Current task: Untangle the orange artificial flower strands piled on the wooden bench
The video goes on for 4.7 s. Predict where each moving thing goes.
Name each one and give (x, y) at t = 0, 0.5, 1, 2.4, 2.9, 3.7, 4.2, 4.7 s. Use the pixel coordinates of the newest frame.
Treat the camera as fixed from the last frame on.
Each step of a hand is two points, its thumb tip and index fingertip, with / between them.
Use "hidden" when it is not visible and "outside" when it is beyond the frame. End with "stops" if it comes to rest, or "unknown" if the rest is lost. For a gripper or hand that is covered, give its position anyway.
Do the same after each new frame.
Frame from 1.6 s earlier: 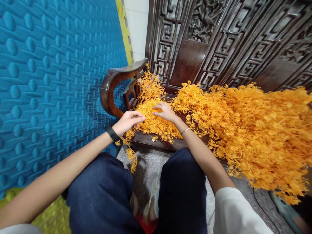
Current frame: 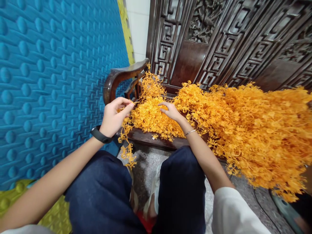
orange artificial flower sprig: (126, 135) (128, 134) (124, 131) (127, 140) (128, 145) (124, 150) (122, 143) (126, 138)
left hand: (135, 106)/(133, 107) (134, 102)/(132, 103) (121, 97)/(120, 99) (134, 118)/(132, 118) (131, 104)/(146, 119) (143, 118)/(137, 125) (135, 114)/(135, 115) (134, 113)/(135, 114)
right hand: (161, 109)/(157, 106) (133, 124)/(132, 119) (139, 116)/(138, 115) (132, 126)/(131, 117) (130, 124)/(132, 121) (159, 99)/(158, 95) (162, 104)/(162, 104) (138, 115)/(139, 119)

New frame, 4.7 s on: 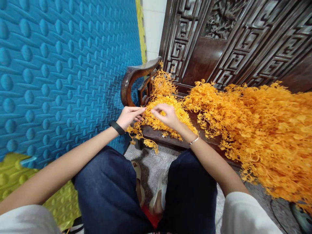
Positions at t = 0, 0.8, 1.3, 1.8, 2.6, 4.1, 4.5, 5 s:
orange artificial flower sprig: (138, 133) (139, 133) (116, 148) (111, 151) (141, 132) (155, 140) (151, 133) (146, 130)
left hand: (147, 109)/(147, 111) (150, 116)/(149, 110) (150, 115)/(147, 120) (143, 114)/(142, 118) (144, 107)/(144, 101) (154, 120)/(142, 98) (154, 122)/(152, 111) (154, 118)/(150, 118)
right hand: (152, 112)/(152, 115) (143, 117)/(146, 115) (150, 106)/(153, 108) (182, 91)/(182, 92) (159, 101)/(157, 107) (145, 114)/(140, 115) (146, 114)/(145, 118) (151, 112)/(152, 111)

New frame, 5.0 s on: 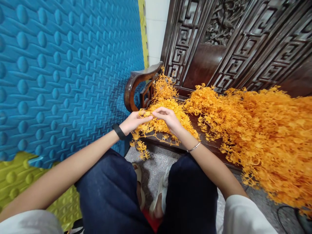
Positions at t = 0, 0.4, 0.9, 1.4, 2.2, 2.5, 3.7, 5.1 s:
orange artificial flower sprig: (147, 132) (145, 137) (149, 138) (147, 137) (153, 137) (156, 145) (155, 141) (157, 137)
left hand: (155, 121)/(152, 121) (154, 121)/(150, 125) (159, 128)/(151, 130) (158, 127)/(151, 131) (162, 116)/(154, 122) (162, 125)/(152, 132) (161, 126)/(155, 129) (166, 120)/(158, 130)
right hand: (152, 114)/(154, 114) (174, 99)/(176, 103) (173, 106)/(176, 106) (151, 122)/(156, 120) (156, 104)/(161, 108) (186, 93)/(187, 97) (154, 115)/(160, 115) (174, 106)/(179, 103)

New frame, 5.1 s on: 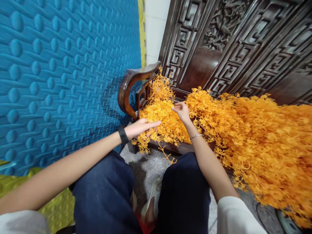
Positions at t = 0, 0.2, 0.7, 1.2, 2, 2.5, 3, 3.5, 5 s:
orange artificial flower sprig: (152, 141) (151, 141) (147, 140) (159, 142) (155, 143) (163, 151) (160, 152) (130, 141) (159, 148)
left hand: (163, 123)/(154, 133) (164, 130)/(156, 135) (158, 137)/(153, 130) (163, 122)/(155, 131) (158, 115)/(149, 122) (162, 122)/(154, 133) (155, 135)/(155, 147) (135, 124)/(140, 129) (165, 127)/(163, 137)
right hand: (170, 108)/(176, 106) (165, 107)/(165, 106) (148, 131)/(150, 129) (159, 111)/(163, 108) (159, 104)/(169, 104) (186, 94)/(189, 99) (170, 104)/(172, 104) (145, 129)/(153, 130) (164, 118)/(166, 117)

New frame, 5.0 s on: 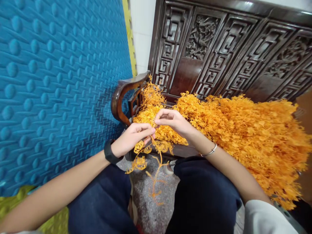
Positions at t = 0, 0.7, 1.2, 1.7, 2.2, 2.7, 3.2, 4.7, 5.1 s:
orange artificial flower sprig: (152, 151) (140, 151) (148, 148) (142, 148) (141, 148) (145, 148) (147, 152) (136, 155) (137, 149)
left hand: (156, 130)/(155, 140) (146, 129)/(144, 137) (149, 131)/(147, 137) (146, 131)/(143, 132) (153, 140)/(148, 136) (152, 137)/(144, 142) (151, 141)/(142, 147) (149, 134)/(142, 140) (147, 127)/(141, 135)
right hand: (155, 123)/(156, 121) (168, 104)/(170, 103) (160, 120)/(158, 114) (142, 144)/(148, 141) (146, 135)/(150, 129) (153, 127)/(157, 121) (163, 106)/(165, 102) (148, 131)/(153, 129) (148, 120)/(152, 120)

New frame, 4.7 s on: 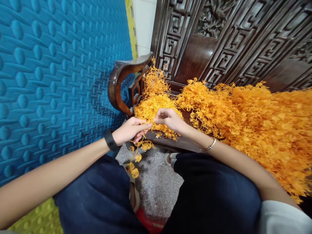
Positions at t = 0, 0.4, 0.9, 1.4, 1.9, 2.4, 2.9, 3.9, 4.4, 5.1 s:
orange artificial flower sprig: (138, 148) (139, 143) (140, 143) (149, 148) (145, 152) (143, 142) (164, 133) (176, 143) (158, 150) (151, 141)
left hand: (153, 125)/(145, 133) (151, 117)/(144, 127) (147, 126)/(140, 138) (153, 113)/(152, 128) (150, 117)/(155, 126) (156, 132)/(156, 104) (146, 116)/(150, 119) (167, 145)/(165, 143) (161, 133)/(162, 133) (165, 129)/(161, 125)
right hand: (151, 122)/(157, 121) (151, 110)/(156, 110) (182, 96)/(184, 96) (170, 102)/(171, 96) (160, 114)/(155, 110) (171, 108)/(166, 102) (190, 95)/(178, 86) (186, 101)/(169, 104) (196, 121)/(173, 120) (162, 124)/(162, 121)

